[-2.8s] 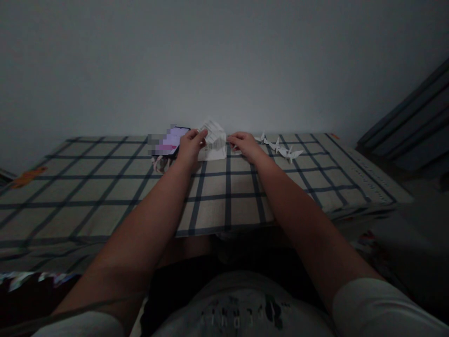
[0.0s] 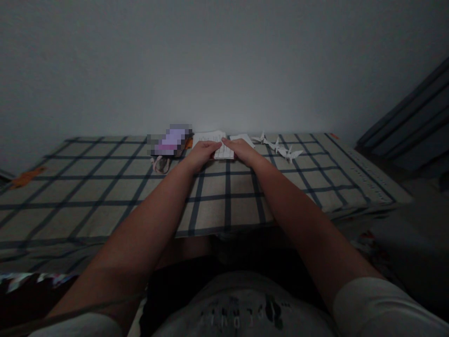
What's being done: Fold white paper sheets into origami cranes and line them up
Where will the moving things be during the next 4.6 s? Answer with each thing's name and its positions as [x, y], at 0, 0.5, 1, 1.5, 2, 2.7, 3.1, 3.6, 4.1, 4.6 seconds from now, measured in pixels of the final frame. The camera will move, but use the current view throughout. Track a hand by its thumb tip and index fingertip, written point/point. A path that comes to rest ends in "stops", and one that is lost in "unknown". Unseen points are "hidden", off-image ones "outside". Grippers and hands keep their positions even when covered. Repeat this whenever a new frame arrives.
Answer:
partly folded white printed paper: [224, 151] [225, 148] [224, 148] [224, 142] [221, 138] [220, 144] [218, 150] [221, 149] [221, 146] [220, 144]
left hand: [223, 144]/[220, 150] [224, 144]/[223, 150] [220, 143]/[220, 148] [218, 140]/[218, 145] [212, 139]/[216, 129] [218, 144]/[219, 134] [219, 143]/[217, 139] [220, 144]/[218, 139] [219, 139]/[217, 141] [221, 143]/[219, 143]
right hand: [221, 138]/[225, 153] [223, 135]/[226, 148] [223, 135]/[228, 149] [227, 130]/[229, 146] [229, 133]/[232, 145] [225, 135]/[230, 148] [219, 144]/[220, 134] [227, 146]/[218, 140] [223, 139]/[224, 144] [223, 140]/[223, 146]

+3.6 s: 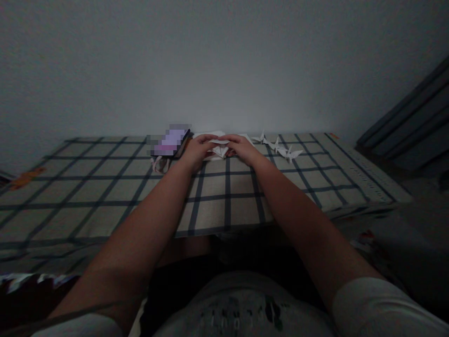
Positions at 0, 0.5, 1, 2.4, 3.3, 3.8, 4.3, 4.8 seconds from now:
right hand: [226, 146]/[218, 140] [222, 139]/[223, 144] [223, 140]/[223, 146] [220, 144]/[224, 146] [222, 143]/[222, 143] [223, 144]/[223, 144] [223, 144]/[224, 142] [223, 145]/[225, 146]

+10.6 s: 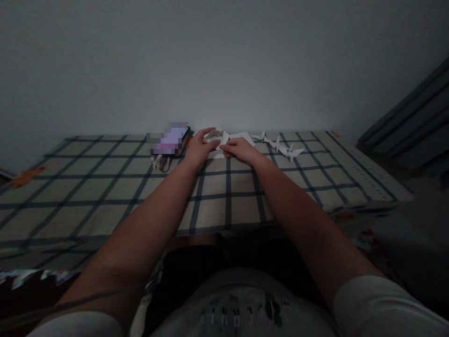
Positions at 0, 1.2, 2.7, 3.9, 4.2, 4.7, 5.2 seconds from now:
partly folded white printed paper: [218, 139] [221, 143] [221, 150] [220, 155] [220, 154] [220, 155] [221, 143]
left hand: [221, 143]/[215, 129] [221, 148]/[221, 136] [222, 140]/[222, 143] [222, 139]/[219, 139] [221, 137]/[217, 142] [216, 132]/[215, 140] [221, 144]/[220, 136]
right hand: [220, 147]/[224, 153] [223, 141]/[225, 143] [221, 146]/[226, 148] [220, 146]/[223, 152] [219, 147]/[222, 152] [218, 148]/[221, 152] [223, 138]/[223, 140]

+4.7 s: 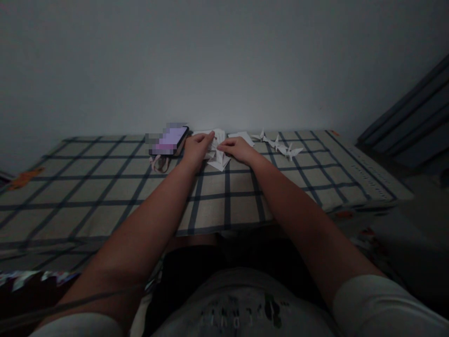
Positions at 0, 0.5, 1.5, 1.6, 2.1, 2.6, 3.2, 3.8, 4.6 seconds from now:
partly folded white printed paper: [219, 154] [220, 143] [221, 140] [220, 139] [222, 142] [220, 144] [222, 140] [222, 143] [221, 144]
left hand: [214, 132]/[214, 140] [220, 144]/[219, 136] [212, 128]/[219, 136] [212, 129]/[219, 135] [221, 137]/[222, 140] [221, 140]/[218, 144] [217, 135]/[220, 136] [221, 138]/[222, 141] [221, 140]/[220, 142]
right hand: [217, 148]/[220, 152] [221, 138]/[222, 139] [223, 137]/[224, 138] [223, 135]/[224, 137] [223, 137]/[224, 139] [220, 141]/[224, 143] [223, 135]/[226, 137] [222, 137]/[225, 140] [222, 138]/[223, 140]

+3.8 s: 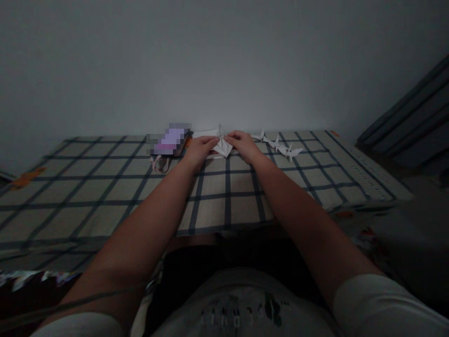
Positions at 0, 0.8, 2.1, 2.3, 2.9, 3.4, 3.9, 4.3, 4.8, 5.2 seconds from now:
partly folded white printed paper: [222, 143] [221, 144] [222, 152] stops
left hand: [221, 139]/[222, 141] [221, 141]/[220, 142] [222, 149]/[219, 151] [221, 150]/[219, 152] [222, 149]/[220, 151] [221, 149]/[220, 150] [221, 143]/[220, 146] [223, 144]/[220, 148] stops

